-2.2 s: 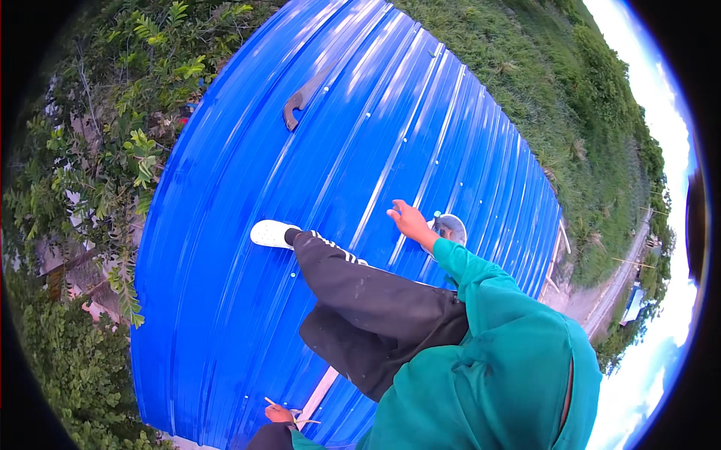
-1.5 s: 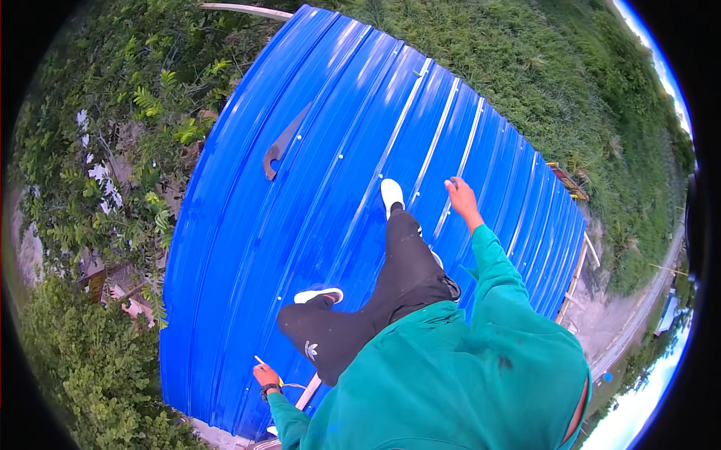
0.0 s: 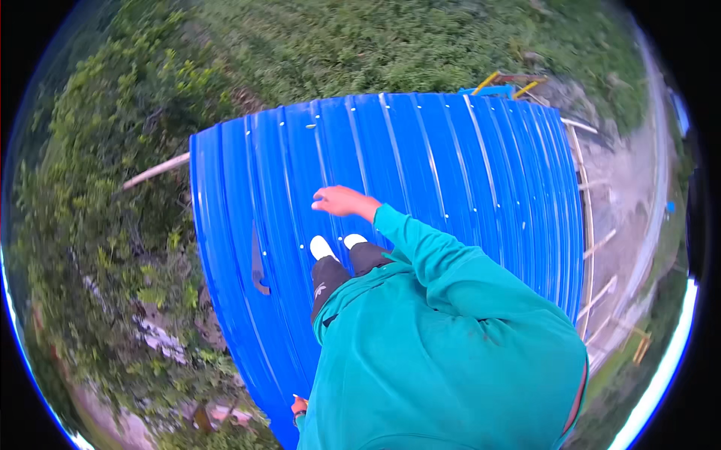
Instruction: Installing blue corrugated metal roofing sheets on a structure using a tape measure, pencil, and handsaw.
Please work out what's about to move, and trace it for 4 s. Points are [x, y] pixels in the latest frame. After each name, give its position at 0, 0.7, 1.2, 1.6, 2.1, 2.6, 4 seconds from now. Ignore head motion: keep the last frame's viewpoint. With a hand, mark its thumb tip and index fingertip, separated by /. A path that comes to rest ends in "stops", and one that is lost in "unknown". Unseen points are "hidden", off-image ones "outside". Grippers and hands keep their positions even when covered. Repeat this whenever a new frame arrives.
yellow tape measure: [301, 405] [228, 223] [271, 238] [305, 234] hidden hidden [321, 248]
left hand: [288, 378]/[295, 383] [239, 210]/[238, 211] [264, 220]/[260, 228] [303, 225]/[301, 225] [260, 239]/[257, 243] [278, 218]/[280, 215] [310, 230]/[322, 232]
right hand: [320, 199]/[323, 191] [419, 265]/[417, 272] [429, 262]/[425, 263] [365, 198]/[364, 200] [246, 238]/[254, 240] [288, 190]/[291, 197] [308, 222]/[308, 224]

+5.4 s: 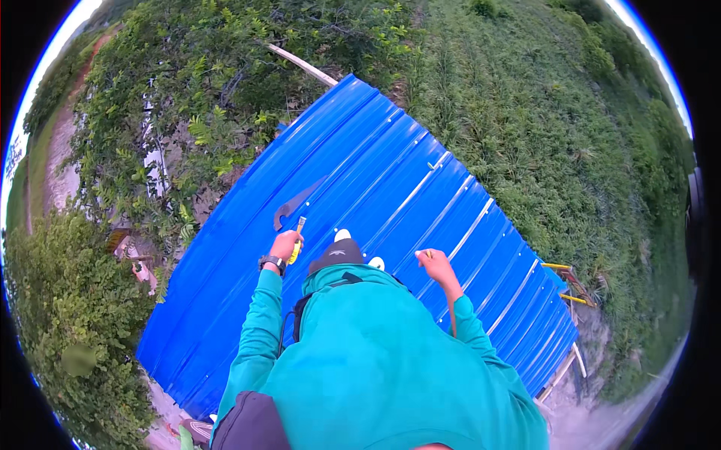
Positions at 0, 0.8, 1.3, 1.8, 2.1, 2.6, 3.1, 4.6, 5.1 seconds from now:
yellow tape measure: [294, 250] [258, 288] [262, 281] [313, 225] [311, 215] [397, 174] [406, 160] [409, 128] [401, 99]
short orange pencil: [428, 254] [437, 190] [468, 181] [449, 154] [469, 171] [420, 150] [412, 155] [417, 125] [406, 96]
left hand: [299, 239]/[303, 245] [254, 273]/[260, 278] [254, 267]/[259, 270] [309, 212]/[314, 215] [310, 200]/[313, 205] [394, 160]/[395, 166] [397, 157]/[402, 158] [343, 190]/[335, 176] [347, 189]/[338, 177]
right hand: [415, 250]/[416, 254] [425, 190]/[432, 201] [458, 182]/[468, 189] [442, 154]/[450, 163] [461, 169]/[469, 178] [412, 150]/[414, 152] [404, 156]/[402, 157] [407, 125]/[410, 130] [399, 100]/[399, 99]

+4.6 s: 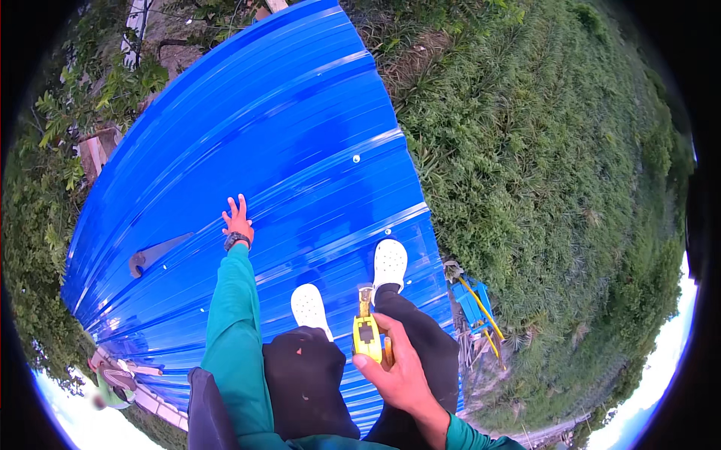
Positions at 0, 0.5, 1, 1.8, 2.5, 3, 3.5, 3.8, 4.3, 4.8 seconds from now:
yellow tape measure: [366, 337] [431, 193] [451, 142] [539, 183] [528, 127] [486, 98] [477, 99] [482, 97] [483, 103] [482, 120]
short orange pencil: [389, 351] [451, 204] [472, 151] hidden hidden hidden hidden hidden hidden [499, 132]
handsaw: [157, 252] [157, 252] [157, 252] [157, 252] [155, 250] [154, 251] [151, 250] [151, 261] [174, 295] [185, 292]
blue corrugated roofing sheet: [167, 174] [167, 174] [167, 174] [147, 174] [145, 196] stops
left hand: [246, 223]/[242, 193] [251, 228]/[244, 198] [256, 155]/[244, 158] [284, 20]/[256, 15] [181, 227]/[174, 221] [185, 234]/[181, 225] [182, 230]/[179, 220] [183, 233]/[185, 223] [204, 267]/[207, 261] [234, 86]/[223, 80]
right hand: [354, 357]/[371, 318] [417, 208]/[427, 174] [441, 156]/[452, 124] [539, 184]/[546, 172] [526, 125]/[531, 111] [482, 95]/[486, 81] [471, 97]/[474, 87] [471, 95]/[475, 86] [475, 106]/[480, 90] [471, 131]/[484, 109]

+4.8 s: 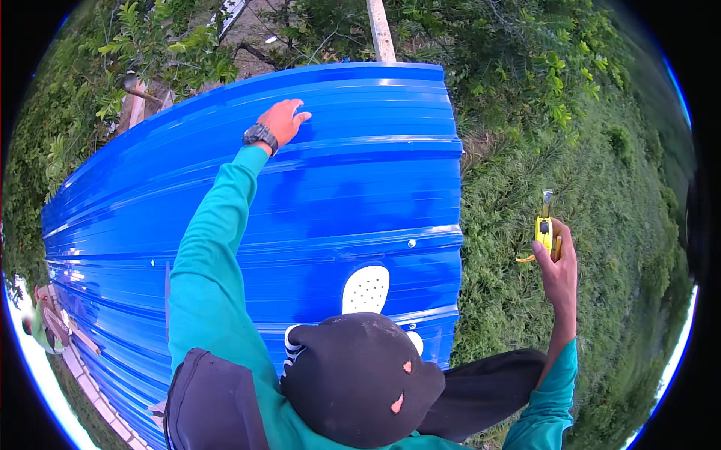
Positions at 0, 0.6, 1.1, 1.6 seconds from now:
yellow tape measure: [544, 234] [569, 342] [594, 292] [586, 162]
short orange pencil: [557, 247] [572, 354] [590, 304] [605, 186]
blue corrugated roofing sheet: [203, 152] [216, 137] [179, 154] [223, 193]
left hand: [306, 118]/[296, 106] [345, 63]/[319, 54] [354, 66]/[337, 51] [326, 212]/[323, 214]
right hand: [535, 243]/[546, 223] [563, 340]/[573, 332] [587, 293]/[601, 280] [573, 178]/[590, 134]

